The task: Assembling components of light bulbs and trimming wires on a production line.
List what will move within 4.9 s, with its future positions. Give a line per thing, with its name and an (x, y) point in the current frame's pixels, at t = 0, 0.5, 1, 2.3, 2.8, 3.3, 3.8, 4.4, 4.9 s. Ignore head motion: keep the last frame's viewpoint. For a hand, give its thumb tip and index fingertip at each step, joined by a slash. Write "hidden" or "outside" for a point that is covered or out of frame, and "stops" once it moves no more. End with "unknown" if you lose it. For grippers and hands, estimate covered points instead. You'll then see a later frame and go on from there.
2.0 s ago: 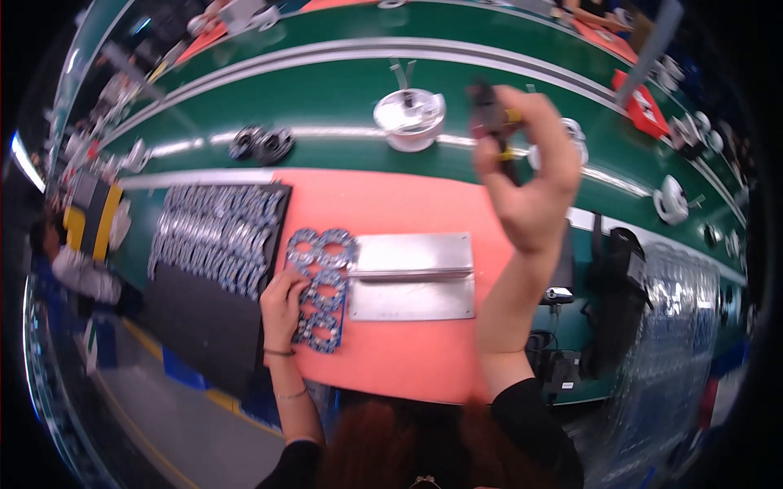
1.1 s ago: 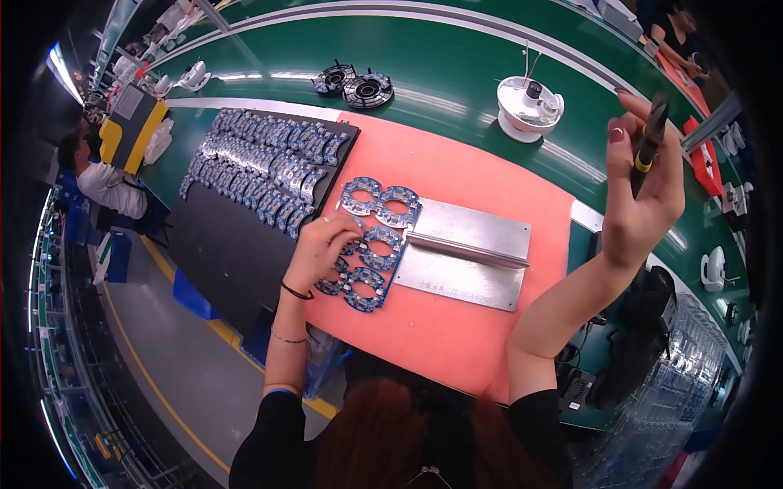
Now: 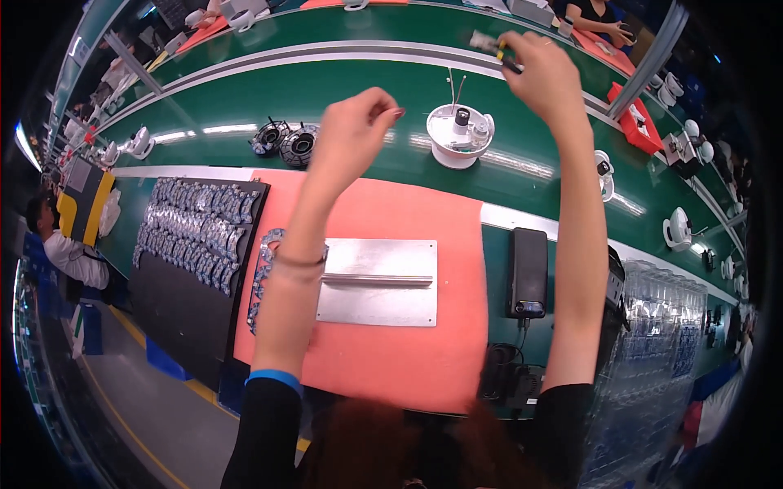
black and yellow wire cutters: (499, 51) (500, 107) (513, 106) (558, 62) (603, 214) (596, 221) (578, 228) (538, 208) (509, 204)
left hand: (397, 116)/(392, 110) (444, 120)/(435, 123) (458, 120)/(454, 122) (502, 141)/(481, 134) (260, 395)/(259, 402) (286, 361)/(290, 349) (283, 292)/(280, 284) stops
right hand: (511, 61)/(512, 39) (508, 110)/(499, 103) (519, 115)/(508, 107) (560, 80)/(561, 63) (673, 231)/(663, 170) (644, 236)/(643, 208) (632, 241)/(621, 218) (582, 214)/(572, 193) (550, 203)/(538, 177)

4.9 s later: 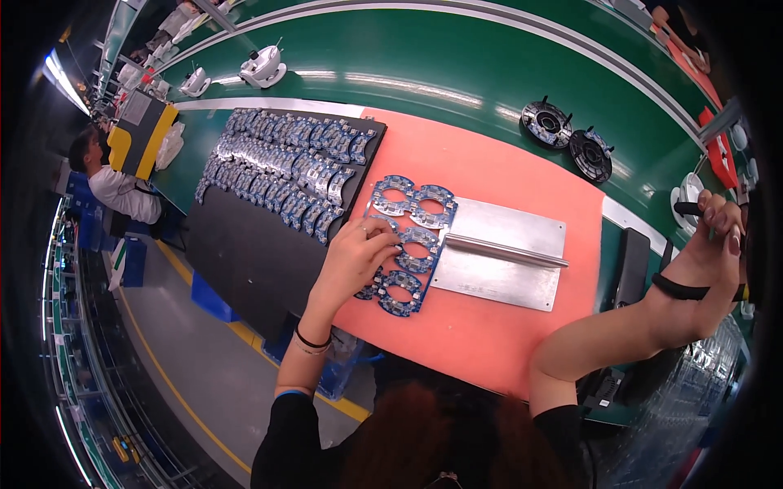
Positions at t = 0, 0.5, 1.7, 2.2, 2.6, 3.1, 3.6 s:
black and yellow wire cutters: (700, 235) (699, 229) (700, 236) (705, 247) (709, 255) (712, 264) (703, 252)
left hand: (393, 248)/(393, 238) (391, 246)/(391, 239) (377, 243)/(384, 237) (310, 349)/(312, 344) (367, 320)/(368, 314) (405, 258)/(413, 251) (402, 263)/(412, 253)
right hand: (728, 250)/(727, 223) (726, 232)/(729, 193) (728, 239)/(733, 203) unknown

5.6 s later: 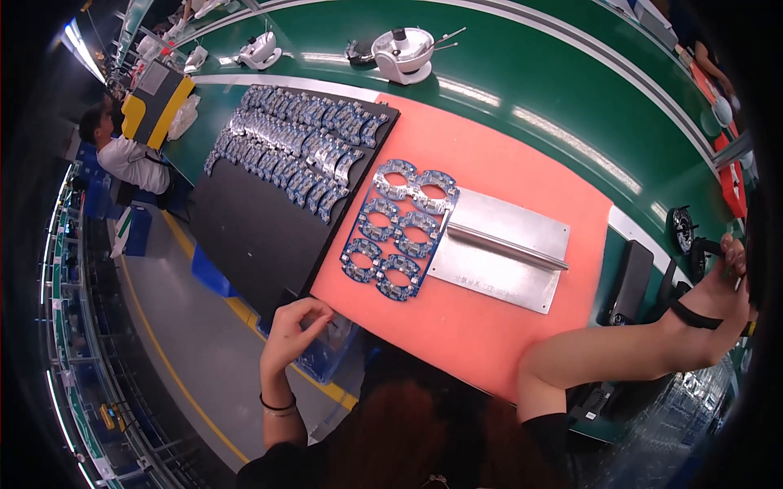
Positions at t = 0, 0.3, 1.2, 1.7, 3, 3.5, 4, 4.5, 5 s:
black and yellow wire cutters: (714, 275) (712, 277) (715, 292) (716, 288) (712, 281) (712, 277) (711, 273) (721, 263) (714, 262)
left hand: (325, 317)/(323, 313) (345, 325)/(345, 313) (413, 278)/(412, 268) (408, 277)/(407, 267) (403, 277)/(401, 267) (400, 286)/(402, 277) (377, 269)/(381, 263) (389, 272)/(394, 261) (331, 300)/(332, 299)
right hand: (743, 287)/(748, 258) (741, 294)/(743, 243) unknown

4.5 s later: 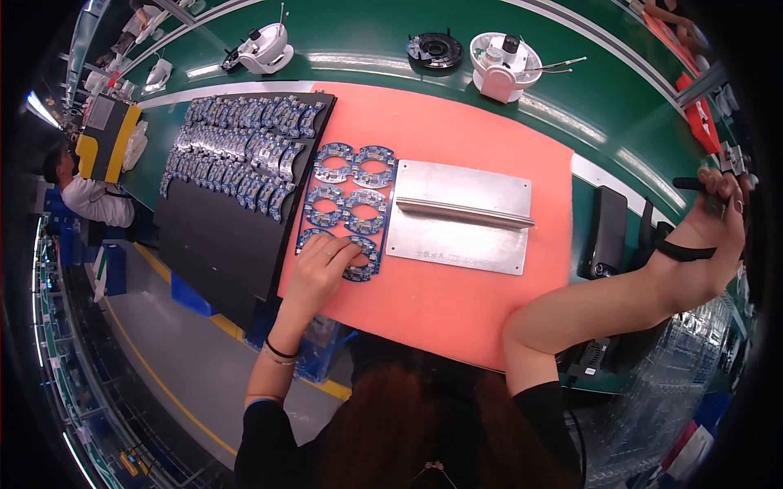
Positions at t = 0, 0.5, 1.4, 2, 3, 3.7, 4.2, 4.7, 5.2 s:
black and yellow wire cutters: (710, 202) (700, 202) (682, 48) (625, 115) (656, 102) (650, 89) (655, 127) (668, 148) (656, 135)
left hand: (353, 259)/(355, 247) (300, 297)/(301, 295) (589, 168)/(591, 151) (592, 90)/(584, 80) (644, 114)/(638, 107) (306, 333)/(312, 336) (347, 300)/(345, 291) (344, 267)/(341, 261) (337, 255)/(338, 249)
right hand: (736, 204)/(733, 170) (735, 203)/(726, 169) (671, 54)/(676, 43) (635, 123)/(635, 119) (667, 118)/(668, 107) (632, 66)/(624, 57) (683, 118)/(671, 97) (695, 142)/(690, 124) (687, 124)/(678, 104)

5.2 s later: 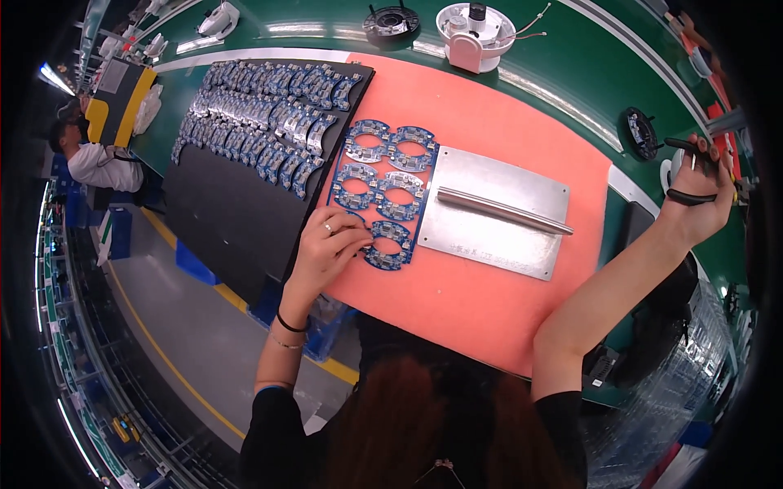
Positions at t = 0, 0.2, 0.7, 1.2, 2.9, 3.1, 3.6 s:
black and yellow wire cutters: (696, 166) (690, 157) (696, 164) (694, 162) (704, 181) (702, 173) (707, 178)
left hand: (363, 239)/(365, 233) (365, 237)/(364, 232) (324, 261)/(324, 260) (324, 288)/(323, 276) (320, 254)/(325, 251) (302, 316)/(301, 308) (349, 223)/(350, 219)
right hand: (725, 164)/(720, 143) (720, 151)/(714, 128) (724, 162)/(719, 140) (723, 159)/(718, 138) (731, 179)/(728, 155) (730, 175)/(727, 152) (736, 181)/(735, 156)

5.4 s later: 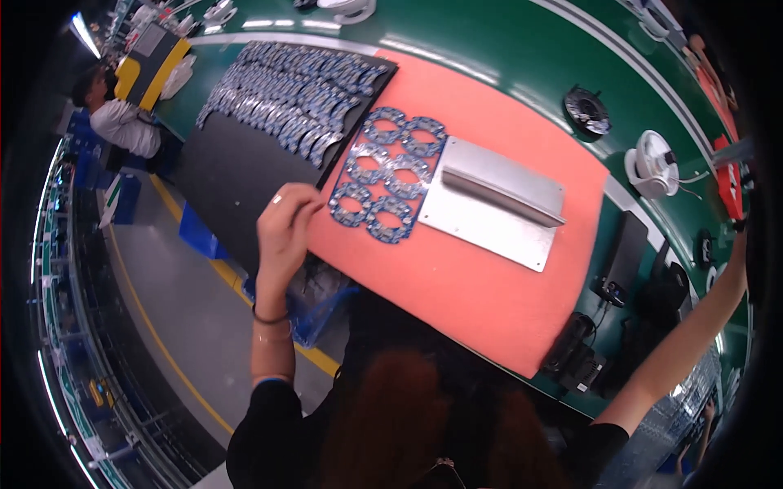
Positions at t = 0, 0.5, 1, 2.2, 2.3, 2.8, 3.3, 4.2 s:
black and yellow wire cutters: hidden (739, 197) (710, 216) (719, 234) (724, 235) hidden (714, 130) (675, 110)
left hand: (317, 206)/(321, 204) (326, 240)/(339, 217) (702, 202)/(706, 184) (715, 222)/(720, 213) (720, 216)/(724, 207) (660, 279)/(666, 258) (330, 301)/(335, 303) (331, 248)/(329, 235)

